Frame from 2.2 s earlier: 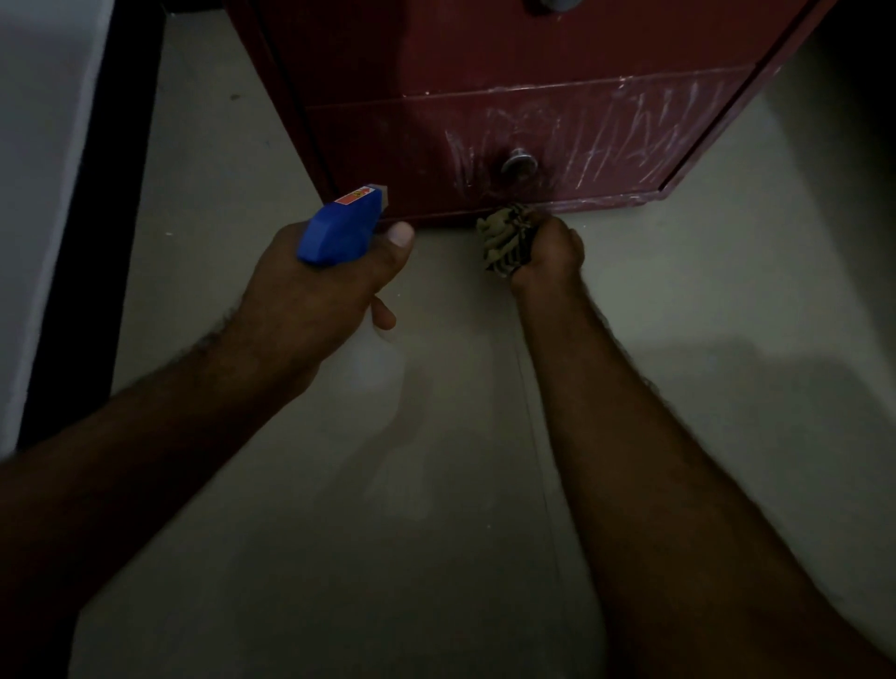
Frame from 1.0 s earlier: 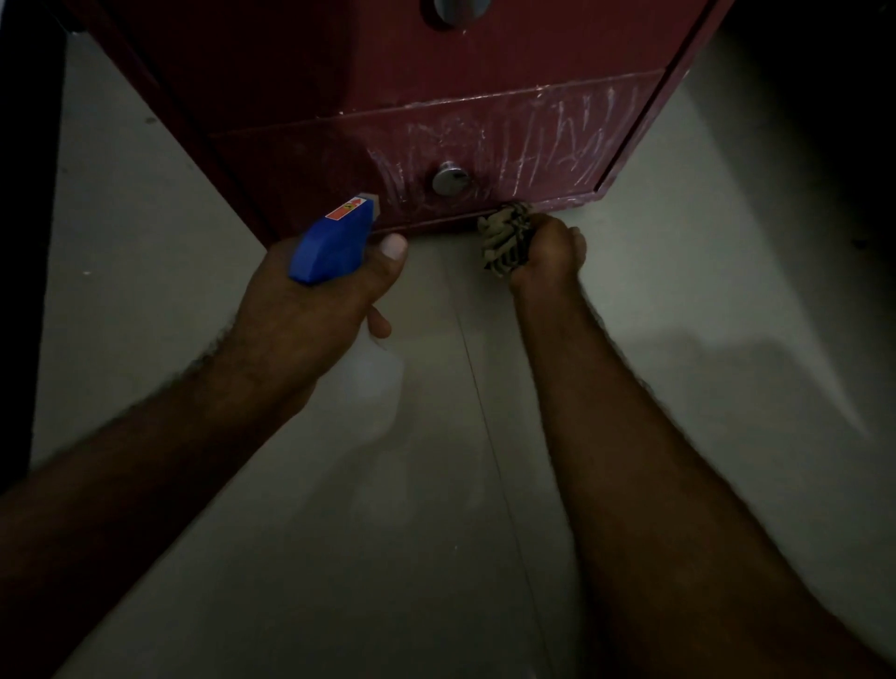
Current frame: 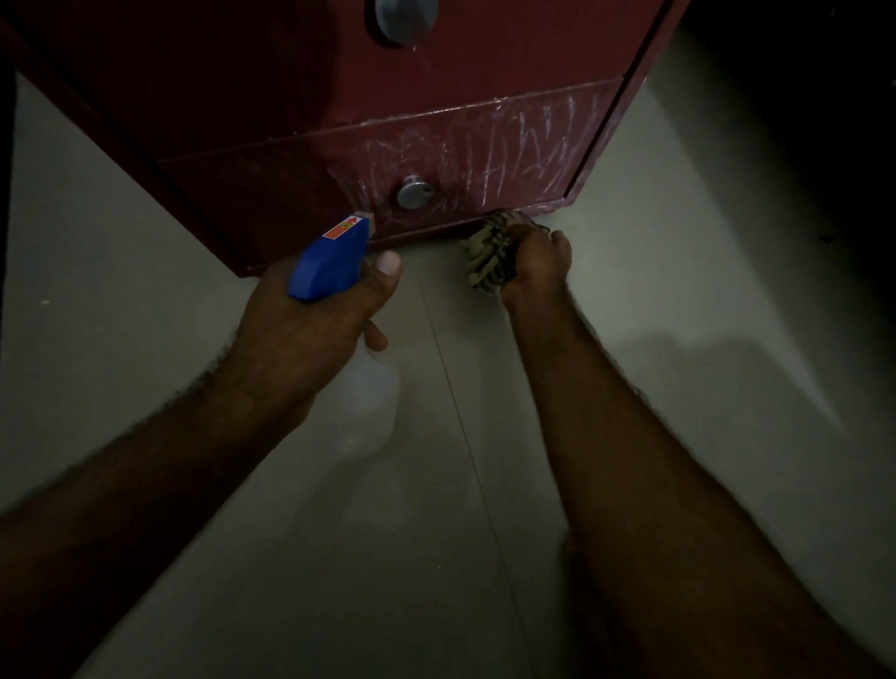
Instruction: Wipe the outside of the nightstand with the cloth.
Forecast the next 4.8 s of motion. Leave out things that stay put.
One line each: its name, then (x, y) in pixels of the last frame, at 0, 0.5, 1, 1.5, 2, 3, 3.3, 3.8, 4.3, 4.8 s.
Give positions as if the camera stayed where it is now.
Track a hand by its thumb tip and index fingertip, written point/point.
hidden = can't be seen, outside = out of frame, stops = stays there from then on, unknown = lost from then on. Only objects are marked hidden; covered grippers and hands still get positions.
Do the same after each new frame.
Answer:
clear spray bottle with blue head: (333, 277) (357, 276) (379, 278) (394, 279) (378, 282) (363, 287) (348, 289) (356, 294) (365, 301) (360, 312)
checkered cloth: (493, 251) (502, 245) (541, 233) (562, 217) (572, 207) (588, 177) (590, 171) (602, 153) (603, 132) (549, 268)
left hand: (401, 247)/(374, 247) (424, 247)/(402, 256) (448, 255)/(426, 273) (462, 251)/(441, 265) (446, 254)/(426, 276) (428, 256)/(415, 280) (418, 258)/(403, 280) (432, 263)/(414, 272) (441, 268)/(418, 299) (432, 283)/(411, 307)
right hand: (506, 236)/(557, 237) (531, 239)/(575, 240) (567, 231)/(614, 238) (577, 210)/(630, 213) (591, 196)/(643, 197) (598, 173)/(641, 171) (607, 159)/(653, 156) (621, 139)/(663, 134) (622, 116)/(667, 105) (557, 265)/(547, 262)

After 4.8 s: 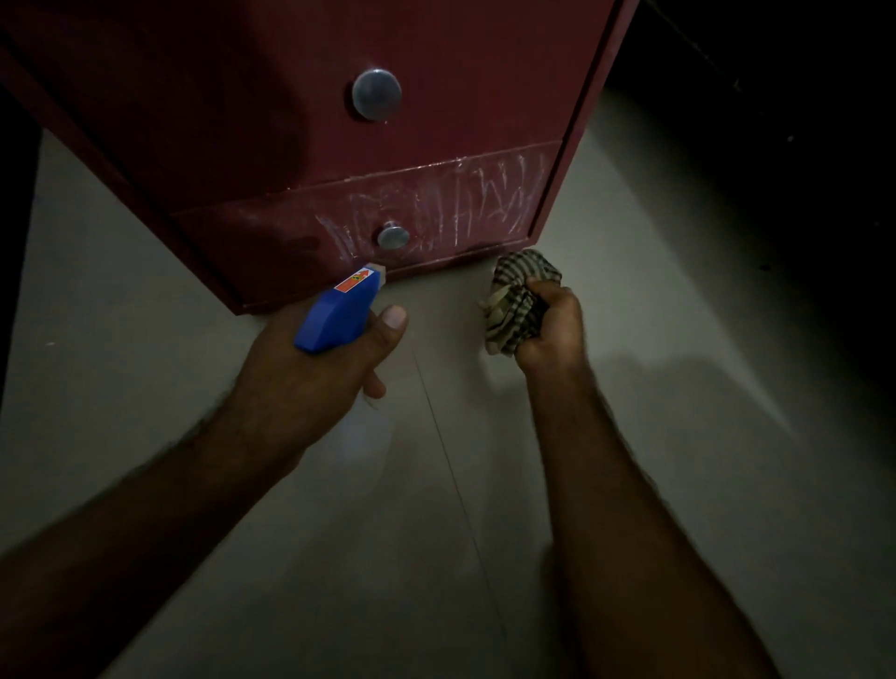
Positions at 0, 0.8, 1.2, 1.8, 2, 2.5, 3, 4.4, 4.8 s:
clear spray bottle with blue head: (340, 328) (377, 290) (380, 293) (368, 294) (368, 296) (359, 295) (358, 296) (349, 306) (346, 304)
checkered cloth: (515, 298) (520, 290) (520, 273) (509, 264) (507, 256) (518, 236) (514, 245) (483, 204) (471, 197)
left hand: (399, 302)/(384, 325) (435, 270)/(408, 289) (434, 271)/(406, 288) (423, 272)/(401, 278) (426, 271)/(404, 277) (418, 271)/(393, 269) (421, 270)/(397, 272) (410, 280)/(389, 294) (405, 278)/(386, 297)
right hand: (520, 294)/(515, 293) (524, 281)/(535, 277) (520, 272)/(542, 268) (513, 252)/(551, 243) (514, 246)/(538, 243) (517, 234)/(548, 225) (512, 236)/(540, 231) (474, 216)/(531, 182) (463, 211)/(517, 174)

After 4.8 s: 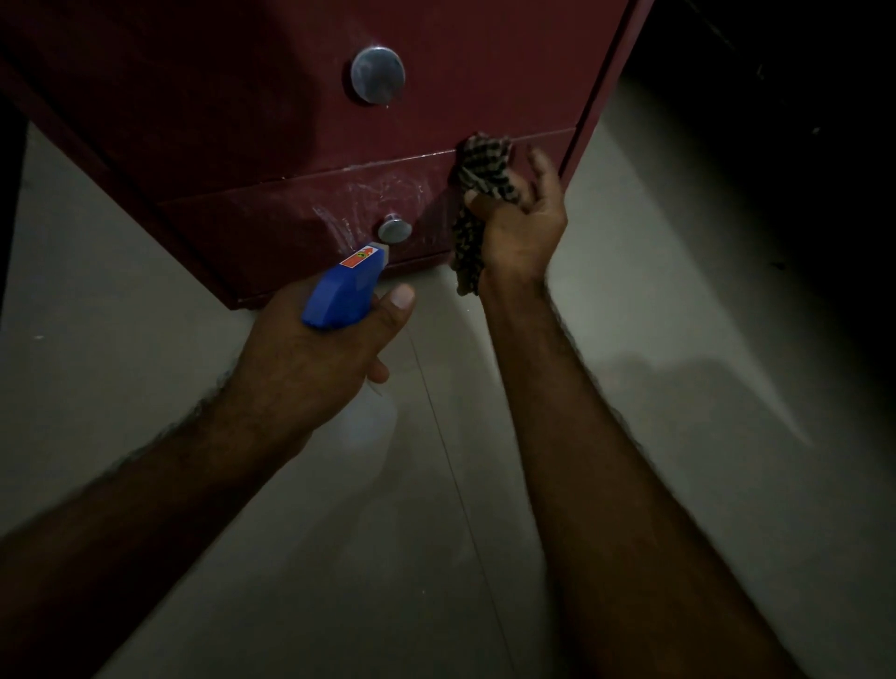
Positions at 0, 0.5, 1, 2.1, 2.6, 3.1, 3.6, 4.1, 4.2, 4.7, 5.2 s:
clear spray bottle with blue head: (344, 307) (338, 304) (335, 304) (346, 296) (345, 297) (326, 299) (322, 299) (295, 302) stops
checkered cloth: (479, 189) (484, 209) (490, 223) (475, 248) (474, 256) (464, 266) (442, 272) (429, 277) (427, 281) (424, 273) (447, 255)
left hand: (409, 280)/(388, 299) (405, 275)/(384, 280) (404, 272)/(378, 275) (417, 270)/(393, 263) (415, 270)/(388, 273) (395, 268)/(370, 268) (395, 269)/(372, 263) (368, 268)/(341, 272) (364, 267)/(333, 271) (367, 268)/(337, 281) (365, 266)/(339, 277)
right hand: (470, 204)/(528, 165) (474, 221)/(531, 186) (480, 233)/(534, 203) (469, 255)/(519, 230) (460, 262)/(514, 238) (459, 256)/(510, 249) (444, 261)/(489, 249) (430, 268)/(479, 255) (430, 269)/(478, 259) (429, 256)/(478, 247) (446, 246)/(497, 235)

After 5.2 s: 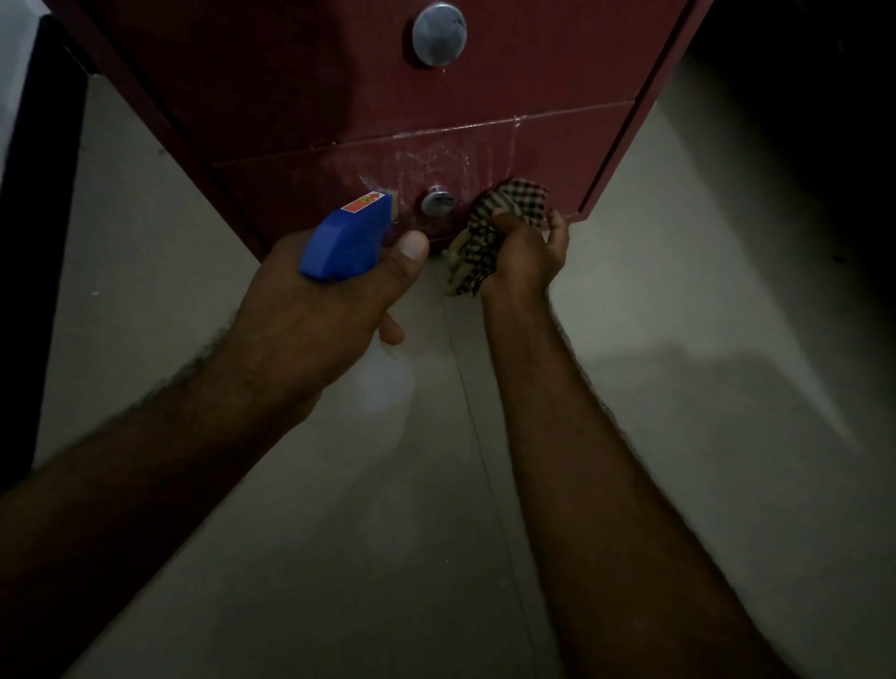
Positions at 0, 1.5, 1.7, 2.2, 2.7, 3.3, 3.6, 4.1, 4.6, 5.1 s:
clear spray bottle with blue head: (346, 258) (332, 257) (325, 262) (327, 258) (318, 258) (284, 257) (268, 261) (235, 264) (222, 269) (209, 270)
checkered cloth: (489, 231) (506, 182) (466, 183) (486, 195) (472, 224) (467, 244) (431, 252) (413, 263) (381, 266) (378, 265)
left hand: (421, 227)/(394, 238) (408, 223)/(382, 240) (405, 225)/(380, 252) (405, 220)/(374, 249) (394, 226)/(370, 254) (355, 221)/(331, 241) (338, 221)/(315, 223) (307, 221)/(284, 238) (293, 222)/(275, 243) (281, 224)/(260, 246)
right hand: (488, 220)/(540, 212) (493, 184)/(554, 158) (467, 199)/(520, 160) (476, 205)/(532, 169) (459, 230)/(510, 200) (465, 239)/(504, 223) (425, 251)/(472, 228) (409, 244)/(447, 233) (377, 255)/(415, 245) (379, 253)/(414, 245)

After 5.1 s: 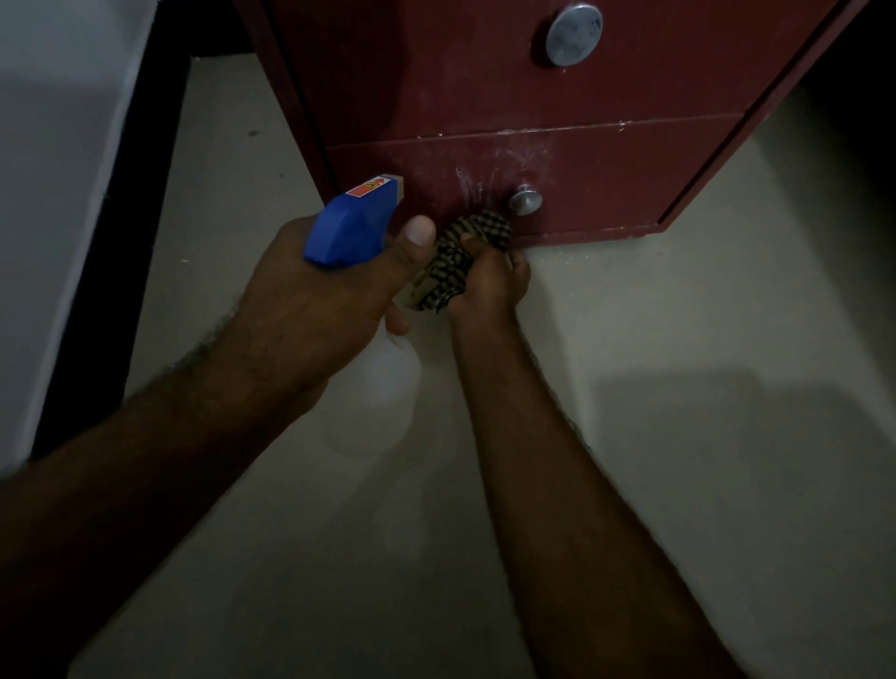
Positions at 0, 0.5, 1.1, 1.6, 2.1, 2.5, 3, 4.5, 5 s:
clear spray bottle with blue head: (351, 244) (357, 244) (314, 245) (277, 250) (254, 249) (244, 245) (223, 238) (245, 230) (268, 232)
checkered cloth: (454, 258) (467, 231) (444, 244) (423, 249) (410, 257) (406, 237) (414, 219) (458, 219) (459, 206)
left hand: (423, 205)/(398, 225) (430, 210)/(409, 235) (389, 211)/(369, 227) (354, 211)/(336, 245) (339, 207)/(315, 224) (330, 203)/(303, 214) (312, 193)/(288, 217) (335, 190)/(309, 208) (351, 195)/(333, 215)
right hand: (458, 246)/(490, 241) (466, 223)/(483, 219) (441, 234)/(453, 227) (422, 239)/(441, 232) (409, 243)/(428, 233) (405, 216)/(445, 211) (414, 205)/(456, 200) (458, 201)/(477, 205) (458, 177)/(492, 186)

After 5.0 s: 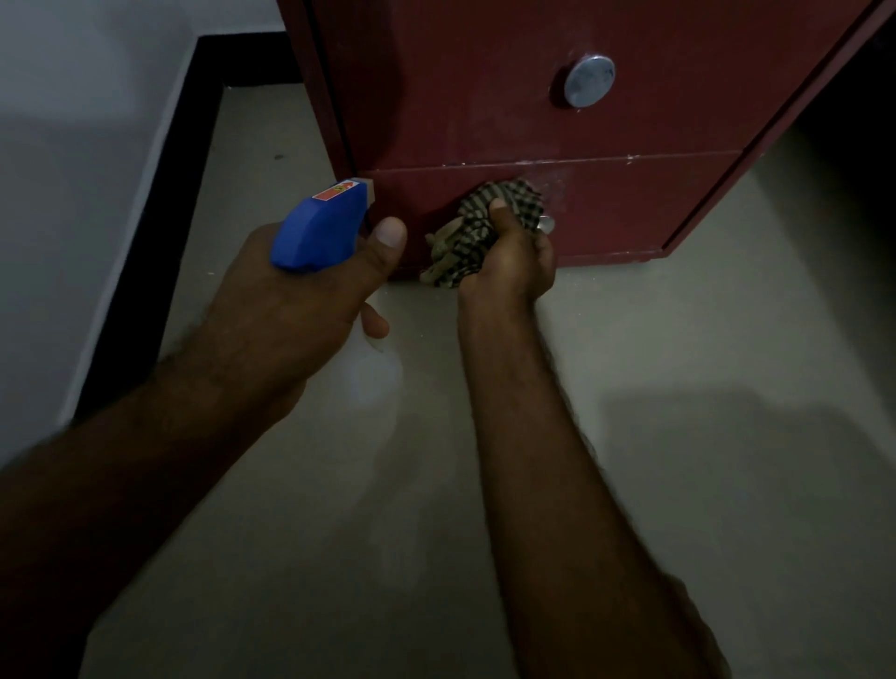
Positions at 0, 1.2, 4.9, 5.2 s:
clear spray bottle with blue head: (322, 246) (348, 245) (455, 271) (440, 268)
checkered cloth: (477, 228) (517, 217) (535, 253) (535, 243)
left hand: (398, 216)/(377, 233) (422, 214)/(399, 226) (513, 252)/(488, 255) (497, 248)/(470, 246)
right hand: (478, 202)/(509, 211) (531, 189)/(558, 207) (555, 233)/(594, 238) (519, 237)/(598, 218)

